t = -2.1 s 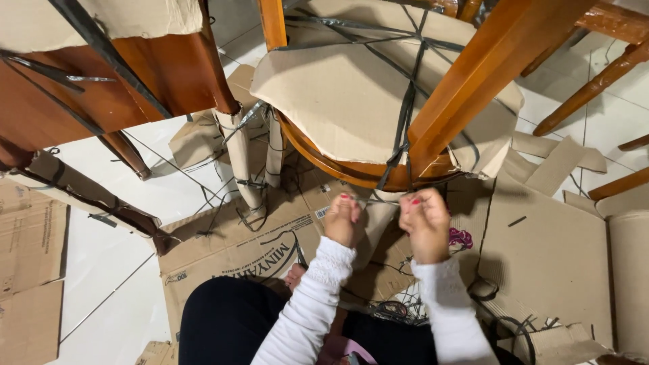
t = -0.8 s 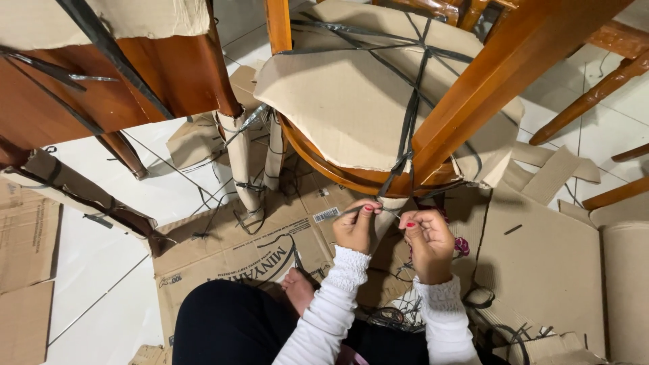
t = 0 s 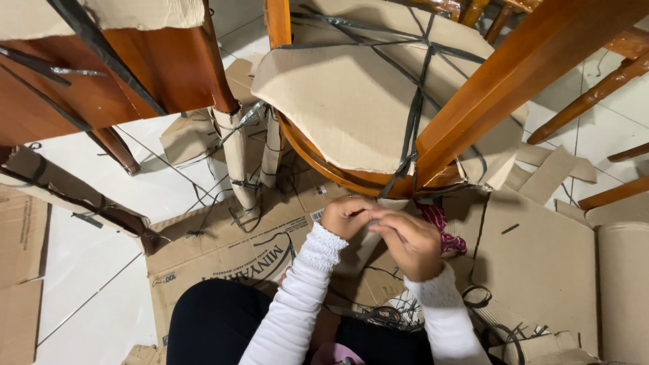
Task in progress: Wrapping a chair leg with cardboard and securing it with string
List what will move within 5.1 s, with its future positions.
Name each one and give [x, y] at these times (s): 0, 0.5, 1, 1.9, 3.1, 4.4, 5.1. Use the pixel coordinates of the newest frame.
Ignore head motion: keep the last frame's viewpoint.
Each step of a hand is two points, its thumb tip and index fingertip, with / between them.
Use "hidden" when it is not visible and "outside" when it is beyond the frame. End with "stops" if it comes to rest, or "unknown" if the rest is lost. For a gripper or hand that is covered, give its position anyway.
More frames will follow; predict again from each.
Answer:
left hand: [383, 212]/[382, 213] [381, 211]/[379, 212] [374, 211]/[377, 203] [381, 219]/[363, 196] [383, 222]/[380, 217] [378, 215]/[374, 211] [380, 209]/[372, 204]
right hand: [374, 221]/[376, 226] [390, 217]/[389, 218] [386, 222]/[387, 217] [389, 220]/[386, 215] [393, 217]/[387, 216] [383, 223]/[385, 216] [387, 225]/[389, 222]

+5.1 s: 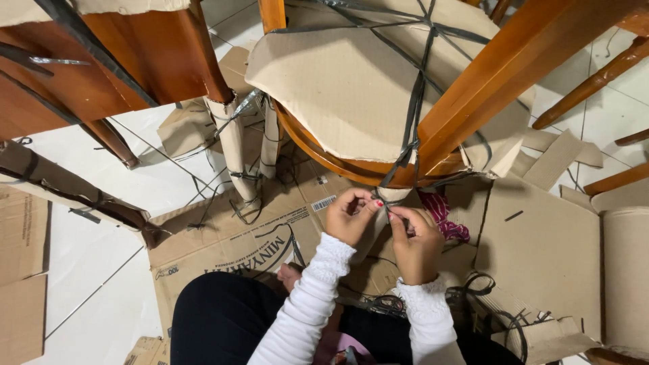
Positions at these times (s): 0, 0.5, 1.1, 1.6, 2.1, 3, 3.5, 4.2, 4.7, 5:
black plastic string: hidden hidden [338, 281] [331, 274] [357, 257] [348, 262] [387, 284] [400, 222] [335, 209] [342, 233]
left hand: [382, 198]/[374, 194] [371, 184]/[365, 184] [345, 327]/[348, 318] [345, 334]/[346, 322] [318, 288]/[323, 273] [353, 275]/[353, 265] [352, 256]/[338, 231] [348, 227]/[347, 225] [358, 234]/[348, 194] [364, 223]/[360, 215]
right hand: [390, 215]/[391, 211] [390, 217]/[391, 213] [366, 301]/[366, 297] [339, 286]/[342, 278] [384, 267]/[379, 265] [346, 302]/[350, 271] [425, 293]/[418, 288] [418, 241]/[421, 233] [388, 229]/[389, 222] [388, 224]/[379, 216]

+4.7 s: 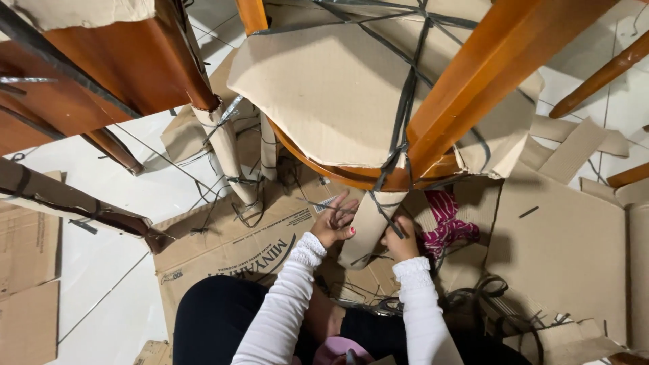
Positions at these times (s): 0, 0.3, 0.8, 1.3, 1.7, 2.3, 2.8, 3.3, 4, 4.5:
black plastic string: [335, 208] [340, 233] [338, 233] [329, 227] [357, 227] [372, 251] [359, 247] [362, 244] [362, 240] [364, 231]
left hand: [358, 234]/[347, 192] [362, 223]/[357, 215] [360, 221]/[355, 219] [353, 213]/[347, 212] [354, 229]/[354, 231] [367, 238]/[369, 237] [364, 243]/[372, 241] [363, 235]/[357, 238] [369, 252]/[363, 248] [339, 223]/[345, 237]
right hand: [391, 227]/[393, 220] [388, 222]/[380, 214] [373, 228]/[382, 213] [360, 227]/[378, 216] [364, 226]/[376, 221] [379, 265]/[374, 254] [361, 257]/[358, 248] [371, 246]/[365, 246] [370, 249]/[365, 245] [389, 237]/[390, 242]

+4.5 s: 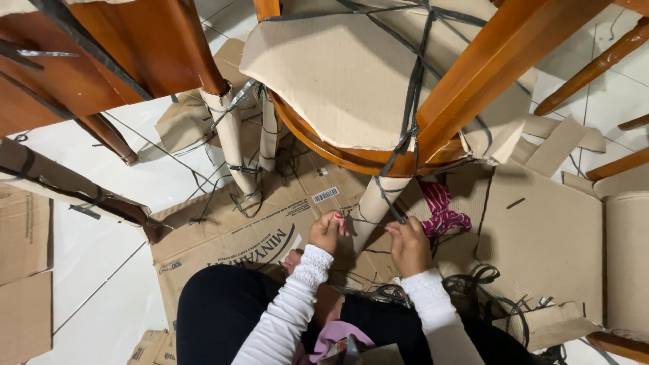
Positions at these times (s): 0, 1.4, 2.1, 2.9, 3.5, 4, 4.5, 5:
left hand: [339, 213]/[345, 228] [366, 222]/[363, 223] [366, 222]/[367, 222] [359, 226]/[357, 211] [364, 231]/[348, 208] [362, 229]/[360, 212] [359, 227]/[356, 218] [347, 227]/[342, 213]
right hand: [390, 227]/[390, 231] [389, 230]/[391, 230] [371, 227]/[367, 222] [368, 231]/[370, 225] [375, 225]/[370, 222] [369, 230]/[367, 224] [373, 232]/[378, 222] [393, 235]/[400, 229]

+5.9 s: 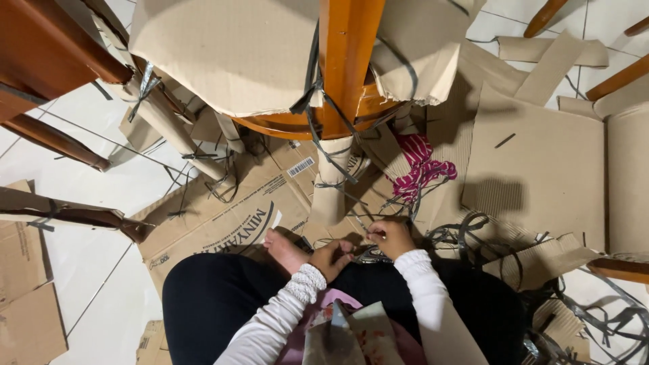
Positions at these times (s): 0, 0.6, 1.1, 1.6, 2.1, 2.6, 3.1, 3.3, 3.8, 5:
black plastic string: [361, 225] [355, 224] [366, 215] [315, 172] [311, 189] [315, 197] [320, 206] [327, 209] [337, 211] [329, 218]
left hand: [351, 255]/[349, 246] [318, 220]/[325, 218] [314, 218]/[319, 214] [301, 174]/[299, 160] [298, 190]/[302, 185] [320, 196]/[312, 193] [316, 197]/[299, 192] [320, 199]/[308, 203] [333, 205]/[322, 205] [329, 216]/[328, 218]
right hand: [369, 236]/[367, 230] [387, 225]/[379, 222] [412, 206]/[406, 200] [358, 185]/[356, 191] [361, 199]/[354, 189] [330, 209]/[343, 195] [330, 208]/[343, 206] [331, 208]/[343, 204] [343, 209]/[343, 204] [334, 216]/[337, 220]

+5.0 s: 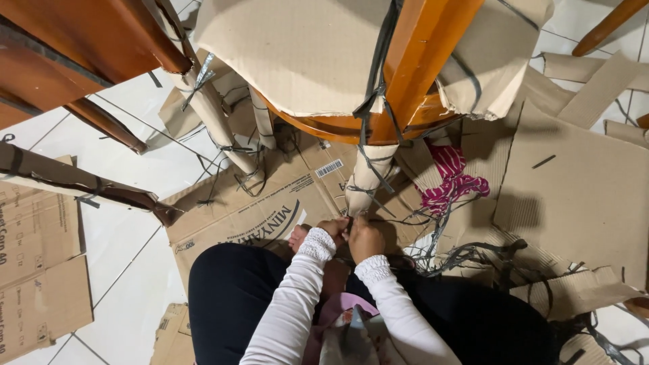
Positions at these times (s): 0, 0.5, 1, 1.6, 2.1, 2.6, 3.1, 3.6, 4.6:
left hand: [349, 220]/[347, 222] [358, 222]/[355, 219] [365, 219]/[359, 217] [367, 222]/[362, 218] [361, 217]/[358, 218] [358, 218]/[357, 216] [358, 220]/[355, 217] [360, 224]/[359, 221] [353, 216]/[350, 218]
right hand: [355, 220]/[357, 225] [367, 225]/[362, 221] [358, 232]/[354, 230] [359, 223]/[360, 217] [362, 225]/[357, 218] [362, 218]/[364, 209] [357, 217]/[360, 211] [359, 215]/[359, 218] [358, 222]/[359, 221]

